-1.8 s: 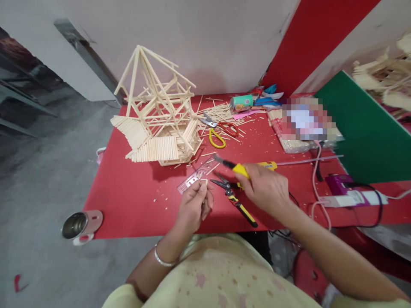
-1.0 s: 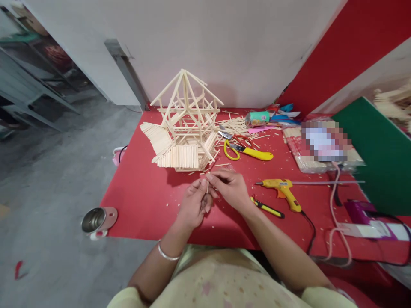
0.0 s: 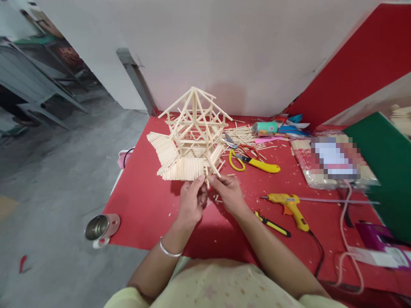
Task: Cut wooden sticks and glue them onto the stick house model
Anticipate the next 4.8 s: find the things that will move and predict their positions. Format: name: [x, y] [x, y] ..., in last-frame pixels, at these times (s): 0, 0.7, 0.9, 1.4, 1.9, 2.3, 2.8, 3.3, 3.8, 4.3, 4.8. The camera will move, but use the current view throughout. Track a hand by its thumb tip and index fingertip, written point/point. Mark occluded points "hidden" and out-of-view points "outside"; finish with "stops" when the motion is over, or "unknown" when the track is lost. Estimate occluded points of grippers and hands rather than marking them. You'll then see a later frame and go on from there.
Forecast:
yellow hot glue gun: [290, 204] [290, 204] [290, 204] [290, 204] [290, 204] [290, 204] [290, 204] [290, 204] [290, 204] [287, 200] [312, 177]
short wooden stick: [207, 177] [205, 175] [205, 175] [205, 174] [204, 174] [204, 175] [205, 175] [205, 175] [206, 178] [205, 179] [209, 185]
left hand: [204, 174]/[204, 191] [209, 166]/[207, 172] [209, 165]/[207, 170] [209, 166]/[206, 171] [208, 168]/[207, 171] [208, 167]/[207, 169] [208, 168]/[205, 169] [209, 168]/[205, 169] [209, 168]/[202, 176] [212, 169]/[203, 175] [212, 190]/[211, 193]
right hand: [209, 177]/[205, 186] [205, 185]/[203, 180] [205, 184]/[202, 179] [204, 182]/[201, 179] [204, 182]/[201, 179] [204, 183]/[202, 178] [204, 183]/[202, 178] [205, 183]/[201, 179] [223, 194]/[218, 189] [289, 213]/[294, 205] [289, 199]/[304, 196]

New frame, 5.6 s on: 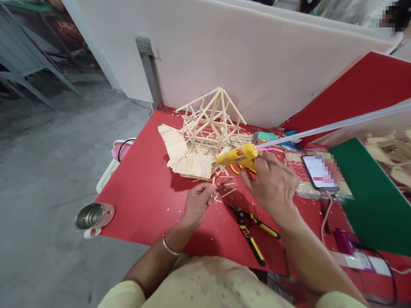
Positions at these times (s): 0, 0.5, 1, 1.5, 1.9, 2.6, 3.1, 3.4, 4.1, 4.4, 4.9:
yellow hot glue gun: [243, 156] [244, 154] [243, 155] [255, 157] [243, 153] [285, 168] [273, 197] stops
short wooden stick: [213, 181] [213, 181] [213, 181] [215, 181] [214, 180] [211, 181] [219, 187] [218, 185] [215, 172] [214, 169] [214, 167]
right hand: [247, 166]/[251, 155] [247, 164]/[251, 152] [246, 164]/[251, 153] [244, 168]/[263, 162] [244, 165]/[253, 155] [262, 178]/[282, 181] [265, 204]/[265, 200] [215, 202]/[211, 203] [215, 185]/[209, 190] [213, 180]/[207, 184] [213, 179]/[206, 182]

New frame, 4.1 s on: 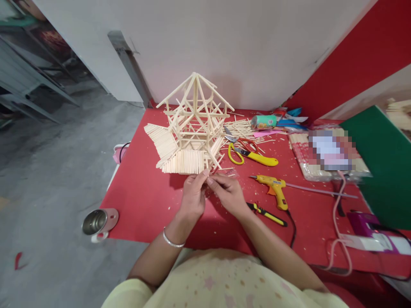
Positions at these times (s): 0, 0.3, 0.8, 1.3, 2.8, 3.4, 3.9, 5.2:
right hand: [207, 180]/[203, 186] [206, 175]/[201, 181] [205, 174]/[200, 178] [207, 175]/[200, 181] [210, 178]/[205, 164] [210, 178]/[205, 163] [209, 178]/[204, 163] [213, 181]/[206, 166]

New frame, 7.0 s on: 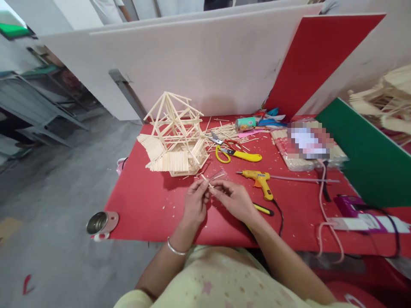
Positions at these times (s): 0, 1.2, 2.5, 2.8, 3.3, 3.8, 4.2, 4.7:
short wooden stick: [207, 181] [189, 162] stops
left hand: [209, 181]/[207, 183] [187, 161]/[192, 163] [186, 162]/[192, 164] [186, 162]/[191, 164] [185, 162]/[191, 163] [185, 163]/[191, 164] stops
right hand: [212, 189]/[209, 185] [190, 168]/[191, 174] stops

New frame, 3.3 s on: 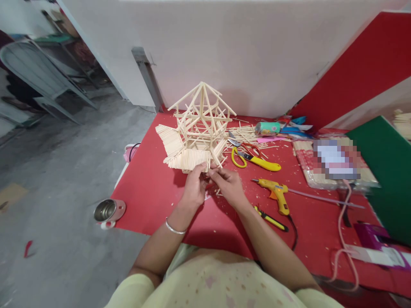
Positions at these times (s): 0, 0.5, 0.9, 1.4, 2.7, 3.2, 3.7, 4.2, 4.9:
yellow hot glue gun: [277, 190] [277, 190] [277, 190] [277, 190] [277, 190] [275, 189] [285, 158] [243, 140] [227, 142]
short wooden stick: [209, 163] [209, 164] [209, 164] [210, 165] [231, 193] [218, 181] [215, 175] [213, 176] [210, 176]
left hand: [207, 164]/[211, 165] [207, 164]/[212, 166] [207, 164]/[212, 166] [210, 165]/[214, 168] [237, 198]/[234, 199] [220, 188]/[219, 191] [217, 181]/[216, 185] [213, 182]/[215, 187] [210, 182]/[213, 186]
right hand: [209, 171]/[207, 176] [209, 172]/[207, 176] [209, 171]/[207, 176] [211, 173]/[208, 178] [278, 200]/[277, 206] [276, 204]/[278, 198] [279, 178]/[281, 166] [240, 153]/[253, 142] [232, 152]/[236, 138]

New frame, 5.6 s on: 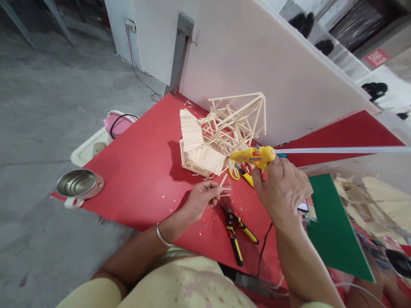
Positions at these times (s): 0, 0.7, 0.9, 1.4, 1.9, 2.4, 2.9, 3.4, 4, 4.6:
yellow hot glue gun: [257, 157] [256, 160] [256, 160] [257, 164] [296, 183] [258, 204] [267, 206] stops
short wooden stick: [223, 180] [224, 180] [223, 181] [222, 181] [221, 179] [224, 178] [227, 172] [225, 168] stops
left hand: [224, 188]/[220, 191] [223, 188]/[219, 191] [223, 188]/[219, 191] [224, 187]/[219, 190] [224, 187]/[217, 190] [227, 187]/[218, 194] [230, 182]/[217, 189] [228, 179]/[218, 184] stops
right hand: [260, 168]/[267, 158] [259, 169]/[266, 159] [260, 169]/[266, 161] [259, 173]/[265, 165] [271, 192]/[291, 198] [259, 206]/[256, 200] [227, 180]/[221, 183] [227, 171]/[220, 176] stops

